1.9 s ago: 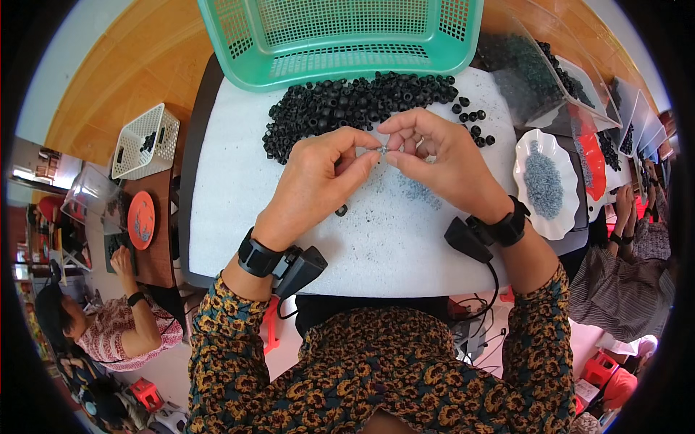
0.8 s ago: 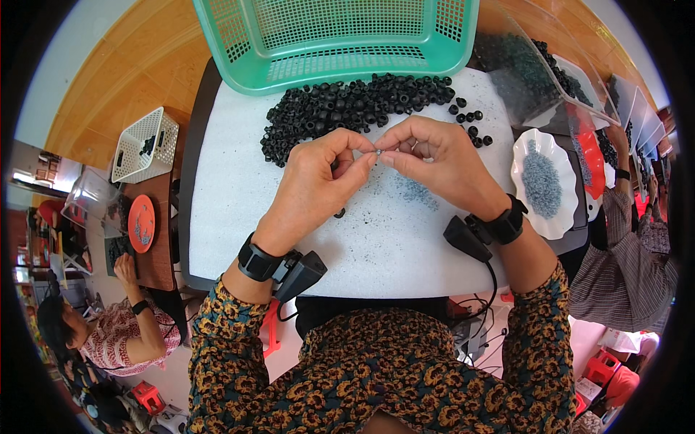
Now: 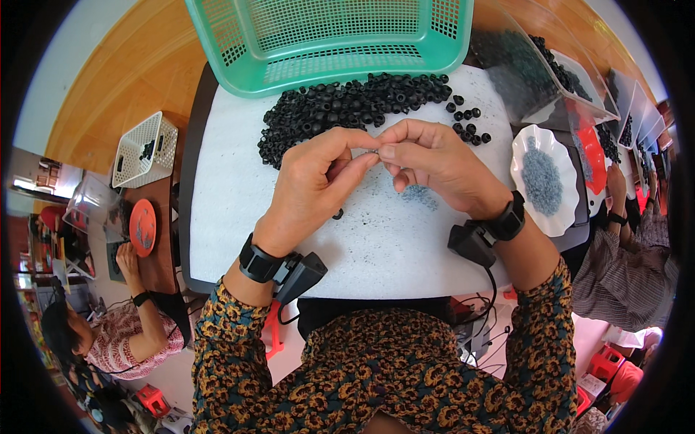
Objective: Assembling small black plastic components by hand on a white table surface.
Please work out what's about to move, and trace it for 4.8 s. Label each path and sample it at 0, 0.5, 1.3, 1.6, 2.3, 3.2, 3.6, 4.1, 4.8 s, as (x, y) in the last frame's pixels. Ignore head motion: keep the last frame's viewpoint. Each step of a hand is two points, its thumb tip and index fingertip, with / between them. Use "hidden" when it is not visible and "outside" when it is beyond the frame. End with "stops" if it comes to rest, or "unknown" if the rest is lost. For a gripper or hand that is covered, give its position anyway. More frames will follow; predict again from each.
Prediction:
left hand: (370, 162)/(376, 143) (370, 165)/(368, 149) (369, 161)/(364, 153) (370, 162)/(366, 157) (368, 167)/(375, 146) (372, 176)/(372, 164) (372, 169)/(371, 154) (370, 166)/(366, 152) (370, 162)/(369, 162)
right hand: (385, 152)/(375, 153) (389, 148)/(378, 149) (385, 163)/(386, 158) (386, 166)/(388, 159) (389, 156)/(385, 154) (389, 170)/(387, 157) (389, 159)/(386, 153) (384, 157)/(378, 150) (390, 173)/(373, 154)

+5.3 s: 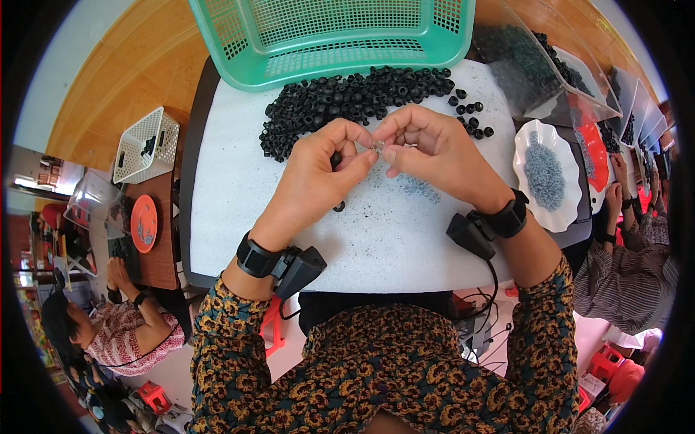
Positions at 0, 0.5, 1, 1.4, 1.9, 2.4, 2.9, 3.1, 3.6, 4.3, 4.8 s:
black plastic round cap: (336, 158) (333, 154) (330, 149) (328, 145) (343, 164) (374, 160) (371, 148) (367, 148) (371, 153) (343, 216) (349, 214)
left hand: (374, 156)/(370, 147) (367, 160)/(362, 146) (371, 160)/(370, 145) (358, 137)/(363, 128) (310, 130)/(361, 115) (336, 130)/(380, 104) (359, 157)/(368, 141) (361, 153)/(369, 138) (357, 158)/(373, 140) (330, 222)/(348, 207) (338, 222)/(352, 203)
right hand: (388, 155)/(378, 141) (394, 146)/(389, 135) (386, 155)/(384, 146) (392, 150)/(386, 141) (382, 162)/(371, 150) (390, 174)/(380, 149) (388, 158)/(376, 135) (389, 159)/(374, 140) (390, 162)/(376, 143) (418, 135)/(418, 131) (402, 148)/(408, 141)

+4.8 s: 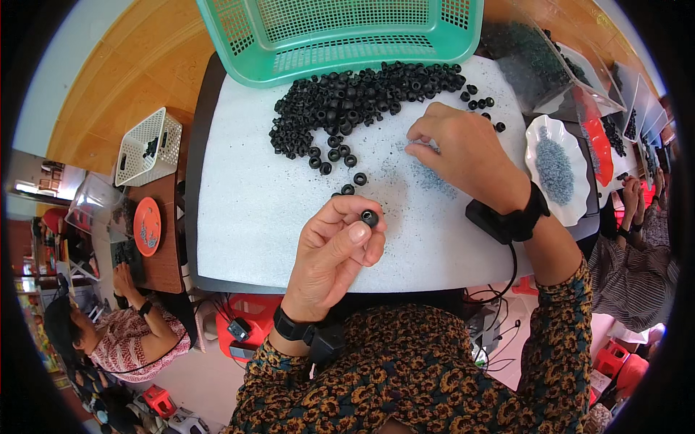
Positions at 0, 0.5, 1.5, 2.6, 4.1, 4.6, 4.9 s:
black plastic round cap: (369, 218) (380, 210) (421, 246) (420, 248) (397, 212) (409, 228) (416, 240)
small black plastic insert: hidden hidden hidden (384, 126) (404, 213) (417, 224) (427, 237)
left hand: (358, 227)/(372, 206) (372, 219)/(381, 197) (418, 260)/(425, 242) (416, 263)/(424, 242) (397, 224)/(395, 203) (406, 243)/(408, 217) (413, 250)/(426, 225)
right hand: (419, 147)/(424, 139) (412, 167)/(403, 155) (444, 124)/(440, 117) (393, 126)/(398, 121) (419, 219)/(413, 207) (427, 227)/(418, 217) (434, 240)/(414, 243)

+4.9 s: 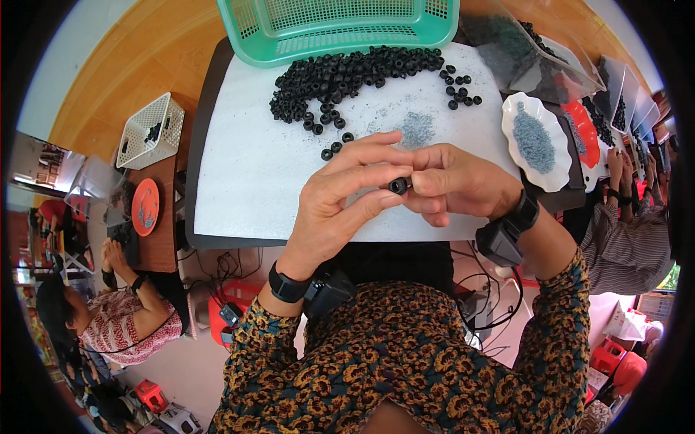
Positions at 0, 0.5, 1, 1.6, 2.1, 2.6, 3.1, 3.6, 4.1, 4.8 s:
black plastic round cap: (399, 186) (394, 164) hidden hidden hidden hidden hidden hidden hidden hidden
black plastic round cap: (347, 137) (347, 137) (347, 137) (347, 137) (363, 172) (327, 167) (338, 166) (349, 165) (369, 175) (360, 171)
left hand: (396, 197)/(406, 169) (394, 180)/(404, 146) (342, 171)/(347, 152) (314, 161)/(319, 140) (358, 187)/(359, 162) (322, 177)/(321, 158) unknown
right hand: (415, 182)/(397, 192) (407, 164)/(394, 175) (492, 15)/(469, 14) (362, 144)/(353, 134) (376, 181)/(371, 171) (405, 127)/(406, 122) (396, 145)/(395, 142) (390, 157)/(378, 146) (378, 178)/(366, 153) (374, 104)/(371, 96)

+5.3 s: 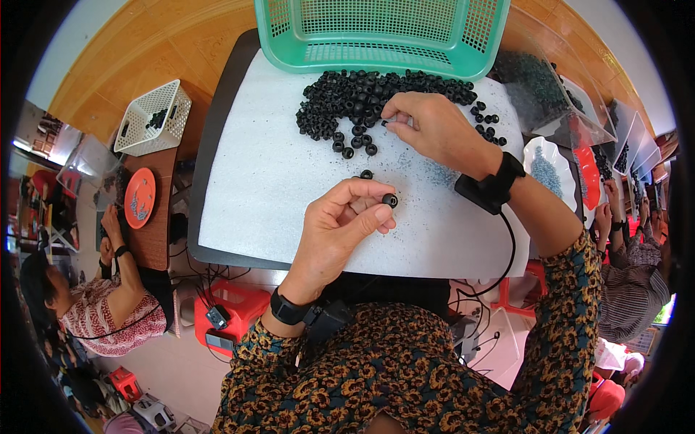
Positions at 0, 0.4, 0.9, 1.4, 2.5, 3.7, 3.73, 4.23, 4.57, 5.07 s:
black plastic round cap: (390, 201) (386, 199) (386, 196) (393, 198) (396, 201) (402, 190) (402, 190) (424, 211) (427, 208) hidden
small black plastic insert: (384, 123) (392, 133) (404, 148) (409, 164) (405, 166) hidden hidden (434, 211) hidden hidden
left hand: (386, 211)/(388, 192) (383, 209)/(385, 191) (382, 207)/(385, 189) (390, 211)/(393, 186) (396, 215)/(399, 189) (401, 200)/(403, 182) (401, 201)/(402, 182) (417, 218)/(427, 196) (419, 219)/(436, 197) outside
right hand: (397, 128)/(396, 120) (385, 130)/(386, 124) (414, 155)/(404, 146) (421, 160)/(404, 159) (418, 164)/(404, 162) (418, 198)/(414, 183) (418, 197)/(415, 183) (440, 207)/(421, 213) (441, 207)/(423, 213) (593, 65)/(572, 56)

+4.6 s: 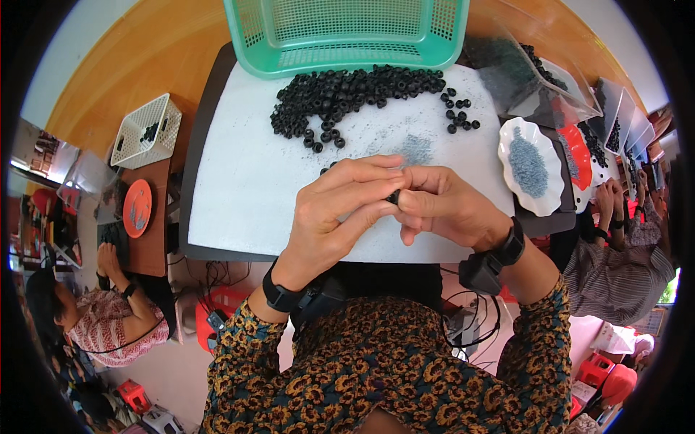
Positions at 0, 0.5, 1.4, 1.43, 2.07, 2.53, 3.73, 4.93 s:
black plastic round cap: (340, 142) (340, 142) (340, 145) (342, 144) (327, 185) (319, 204) (369, 200) (375, 201)
left hand: (389, 208)/(402, 184) outside (296, 270)/(310, 255) (299, 233)/(308, 220) (326, 191)/(332, 172) (319, 212)/(318, 194) (369, 210)/(367, 191) (375, 212)/(379, 193)
right hand: (407, 194)/(392, 202) (567, 40)/(544, 33) (355, 153)/(363, 141) (355, 154)/(361, 140) (390, 163)/(391, 150) (386, 140)/(382, 139) (388, 202)/(381, 190) (372, 118)/(370, 108)

